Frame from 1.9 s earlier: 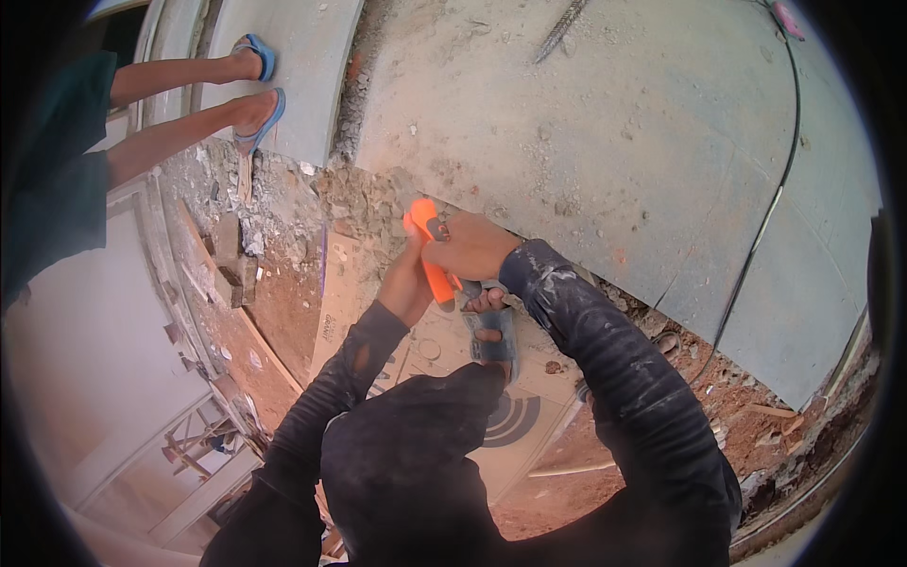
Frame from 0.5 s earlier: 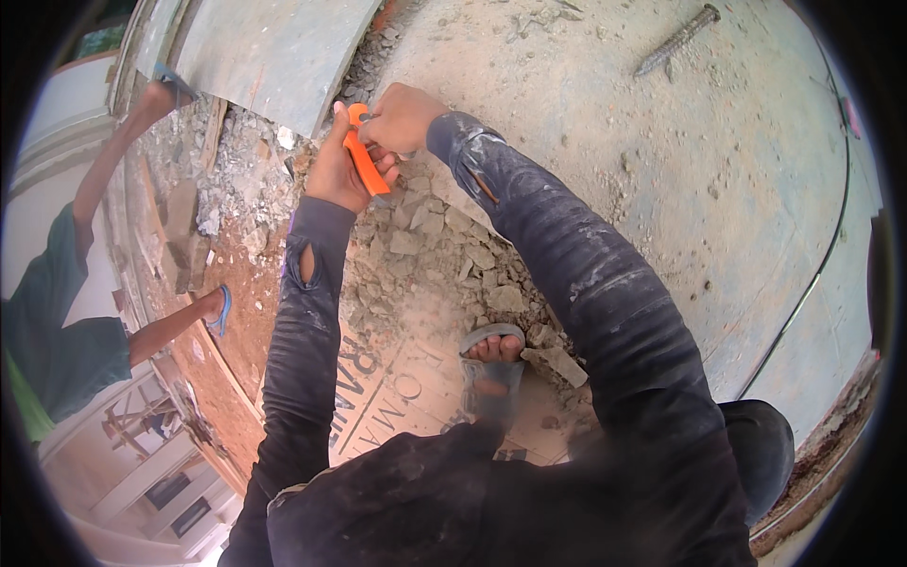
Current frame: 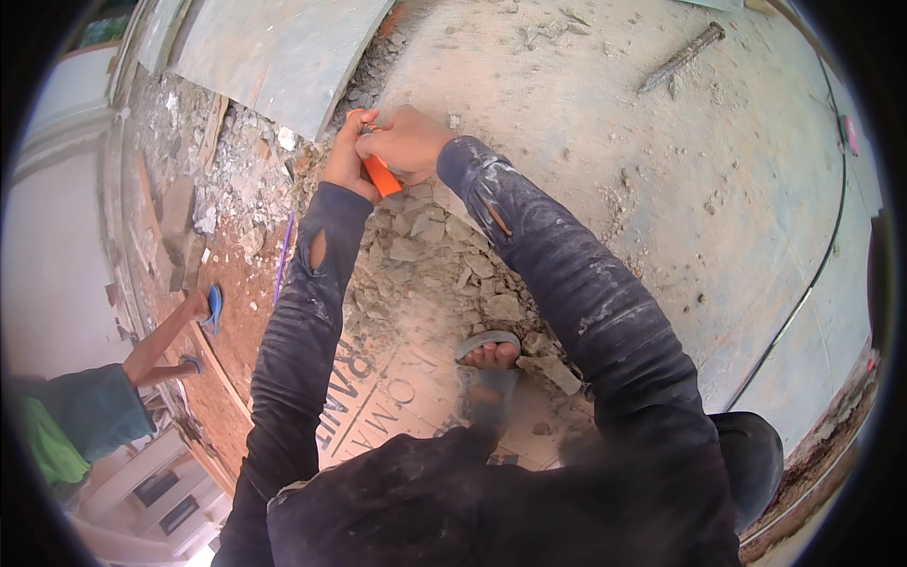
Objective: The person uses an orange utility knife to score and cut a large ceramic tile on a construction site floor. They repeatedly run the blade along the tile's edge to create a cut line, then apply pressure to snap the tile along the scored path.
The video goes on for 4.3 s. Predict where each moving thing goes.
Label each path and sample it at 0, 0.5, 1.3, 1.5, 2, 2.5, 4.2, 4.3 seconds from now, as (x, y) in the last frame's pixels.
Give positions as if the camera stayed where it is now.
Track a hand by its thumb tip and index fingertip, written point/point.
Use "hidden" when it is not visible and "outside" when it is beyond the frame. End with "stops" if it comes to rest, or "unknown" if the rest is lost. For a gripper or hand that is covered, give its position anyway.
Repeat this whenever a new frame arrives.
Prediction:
orange-handled pliers: (373, 156) (361, 158) (353, 150) (381, 214) (415, 226) (422, 223) (376, 160) (375, 158)
left hand: (369, 109)/(378, 119) (354, 119)/(373, 133) (281, 102)/(257, 110) (298, 100)/(276, 109) (338, 126)/(318, 133) (327, 123)/(330, 129) (372, 160)/(388, 158) (369, 159)/(385, 157)
right hand: (368, 155)/(384, 156) (344, 173)/(351, 177) (343, 190)/(363, 190) (384, 270)/(400, 267) (419, 262)/(443, 268) (424, 255)/(446, 267) (389, 160)/(401, 166) (385, 157)/(397, 163)

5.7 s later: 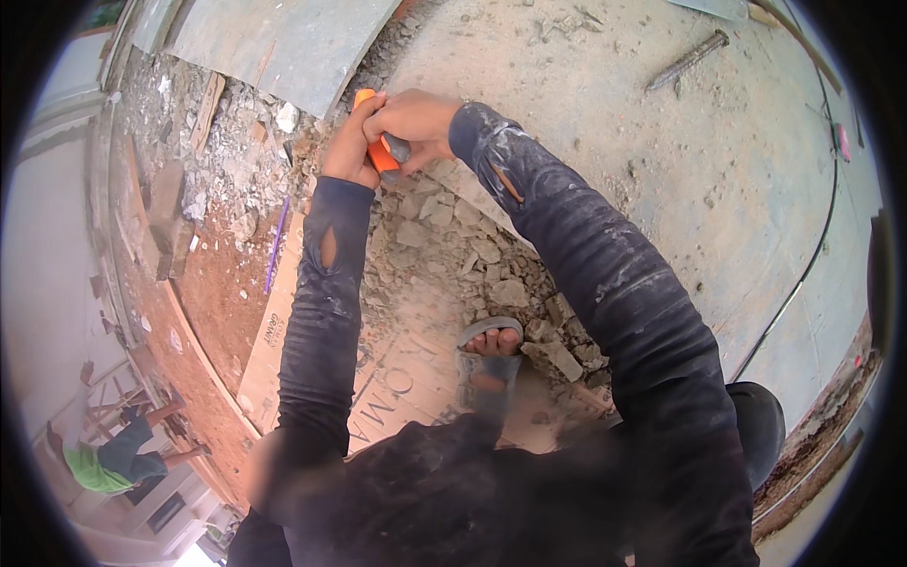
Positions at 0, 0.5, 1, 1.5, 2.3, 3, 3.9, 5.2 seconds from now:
orange-handled pliers: (373, 123) (365, 132) (368, 130) (371, 125) (465, 180) (630, 214) (444, 138) (413, 77)
thin metal nail: hidden hidden hidden hidden (409, 104) (665, 163) stops
left hand: (379, 96)/(388, 100) (368, 103)/(379, 105) (358, 111)/(370, 116) (317, 62)/(285, 61) (316, 63)/(282, 59) (455, 97)/(430, 94) (423, 190)/(448, 191) (381, 49)/(396, 50)
right hand: (371, 136)/(374, 137) (356, 148)/(360, 145) (349, 140)/(355, 141) (358, 140)/(367, 144) (474, 213)/(452, 207) (631, 231)/(586, 173) (463, 160)/(472, 167) (402, 69)/(429, 80)

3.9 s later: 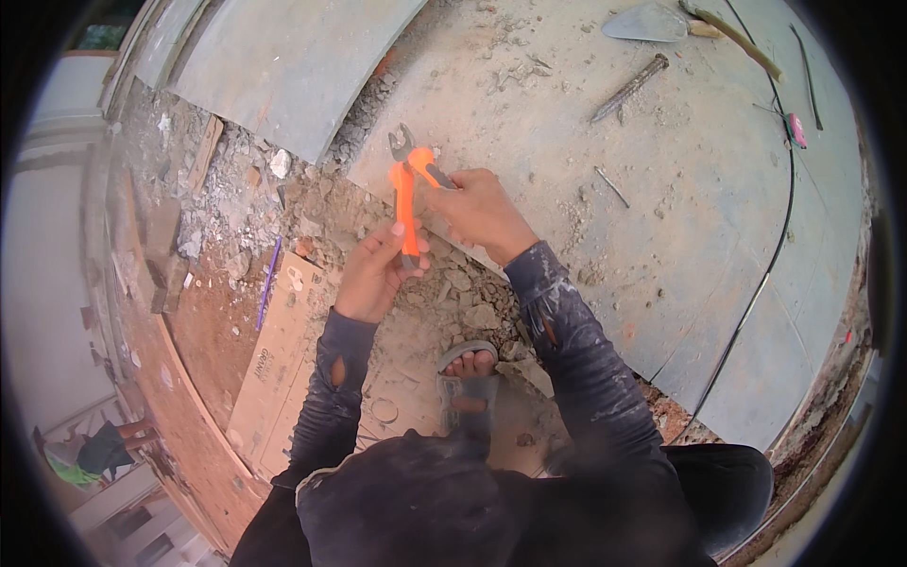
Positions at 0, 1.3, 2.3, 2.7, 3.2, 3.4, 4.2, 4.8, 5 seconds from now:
orange-handled pliers: (412, 181) (386, 130) (376, 130) (376, 149) (378, 136) (381, 129) (400, 132) (382, 132) (494, 192)
left hand: (396, 226)/(418, 228) (359, 105)/(372, 107) (361, 116)/(379, 100) (362, 138)/(384, 132) (359, 124)/(395, 133) (365, 106)/(404, 119) (391, 105)/(408, 118) (301, 95)/(293, 92) (299, 101)/(281, 95)
right hand: (428, 199)/(437, 206) (377, 124)/(400, 132) (389, 111)/(402, 115) (396, 141)/(400, 135) (391, 149)/(403, 148) (397, 143)/(409, 139) (395, 149)/(410, 152) (401, 170)/(415, 167) (511, 225)/(519, 226)

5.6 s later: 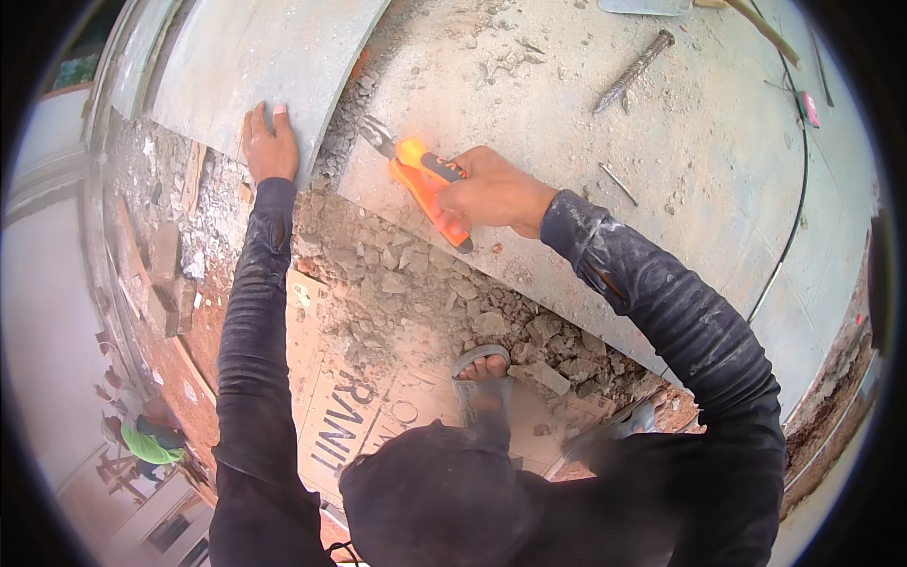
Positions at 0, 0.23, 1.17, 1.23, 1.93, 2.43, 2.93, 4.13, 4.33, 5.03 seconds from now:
orange-handled pliers: (421, 173) (472, 147) (410, 169) (393, 174) (360, 145) (345, 149) (349, 145) (343, 150) (351, 144) (380, 169)
left hand: (279, 108)/(260, 103) (294, 114)/(272, 108) (360, 172)/(341, 166) (373, 188)/(358, 191) (360, 166)/(364, 171) (328, 176)/(343, 184) (312, 172)/(317, 200) (356, 180)/(362, 207) (355, 176)/(355, 205) (361, 171)/(378, 179)
right hand: (443, 198)/(451, 208) (511, 167)/(522, 183) (420, 183)/(433, 193) (405, 187)/(418, 195) (351, 150)/(363, 162) (329, 149)/(331, 159) (335, 130)/(334, 141) (316, 158)/(322, 163) (334, 143)/(339, 149) (392, 191)/(406, 198)

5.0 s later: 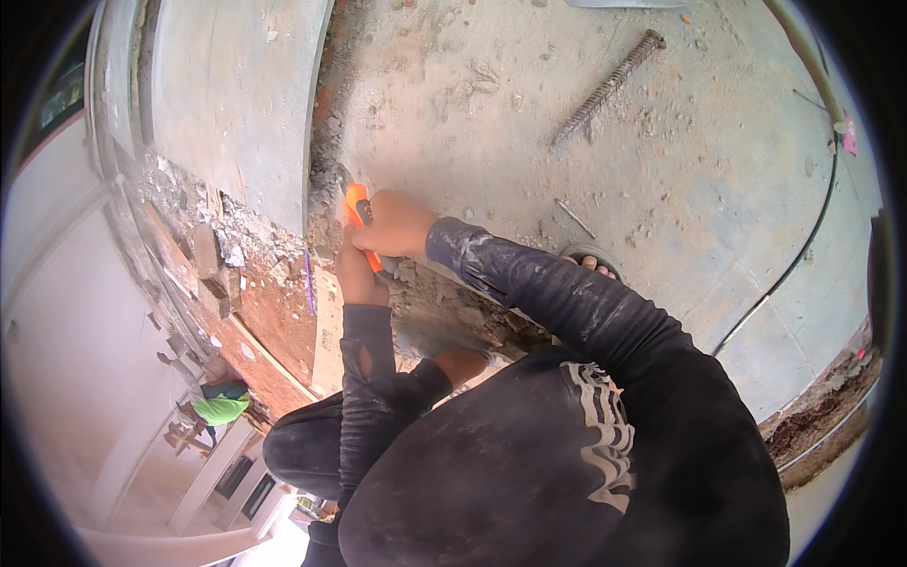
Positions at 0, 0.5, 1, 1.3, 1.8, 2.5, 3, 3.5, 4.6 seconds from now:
orange-handled pliers: (359, 213) (344, 202) (340, 196) (344, 196) (346, 189) (337, 168) (343, 181) (348, 180) (530, 142)
left hand: (343, 217)/(362, 212) (336, 223)/(365, 221) (330, 214)/(357, 221) (325, 201)/(355, 195) (309, 179)/(332, 161) (326, 151)/(336, 147) (330, 158)/(338, 160) (339, 154)/(342, 162) (505, 98)/(543, 93)
right hand: (368, 239)/(383, 236) (350, 219)/(364, 215) (352, 209)/(358, 208) (363, 203)/(366, 202) (353, 194)/(359, 191) (374, 193)/(358, 156) (372, 201)/(357, 168) (376, 200)/(362, 163) (572, 188)/(563, 115)

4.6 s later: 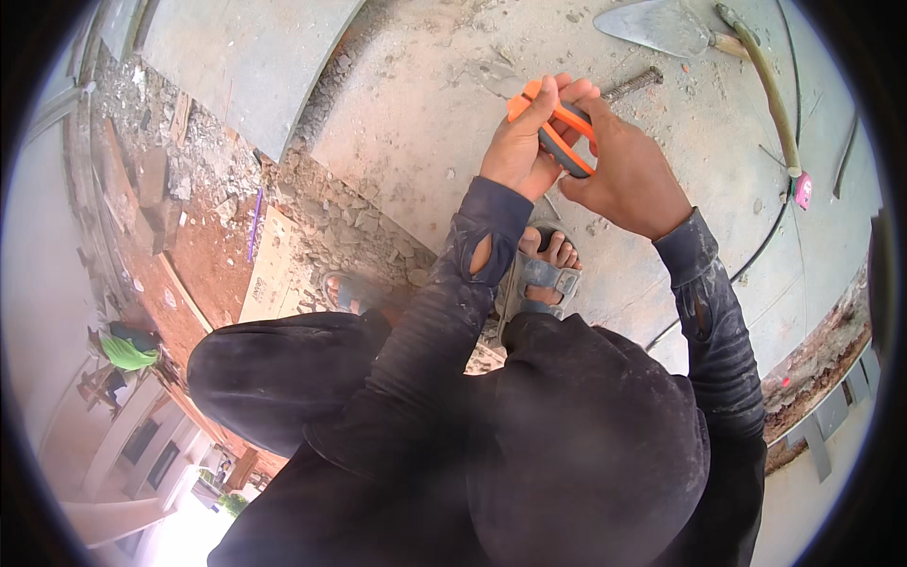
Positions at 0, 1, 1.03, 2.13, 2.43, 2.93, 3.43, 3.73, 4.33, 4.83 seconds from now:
orange-handled pliers: (544, 119) (345, 125) (346, 124) (342, 104) (347, 113) (338, 117) (336, 103) (366, 105) (432, 113) (394, 131)
left hand: (538, 78)/(564, 86) (323, 103)/(338, 115) (323, 101)/(339, 113) (337, 85)/(341, 96) (330, 89)/(345, 90) (323, 101)/(334, 89) (316, 85)/(326, 83) (340, 78)/(353, 75) (436, 86)/(432, 87) (377, 107)/(396, 122)
right hand: (570, 163)/(576, 106) (357, 113)/(368, 113) (356, 112)/(368, 110) (378, 135)/(375, 109) (367, 145)/(360, 105) (342, 107)/(356, 92) (341, 115)/(359, 113) (376, 117)/(380, 95) (477, 151)/(471, 102) (410, 119)/(428, 140)

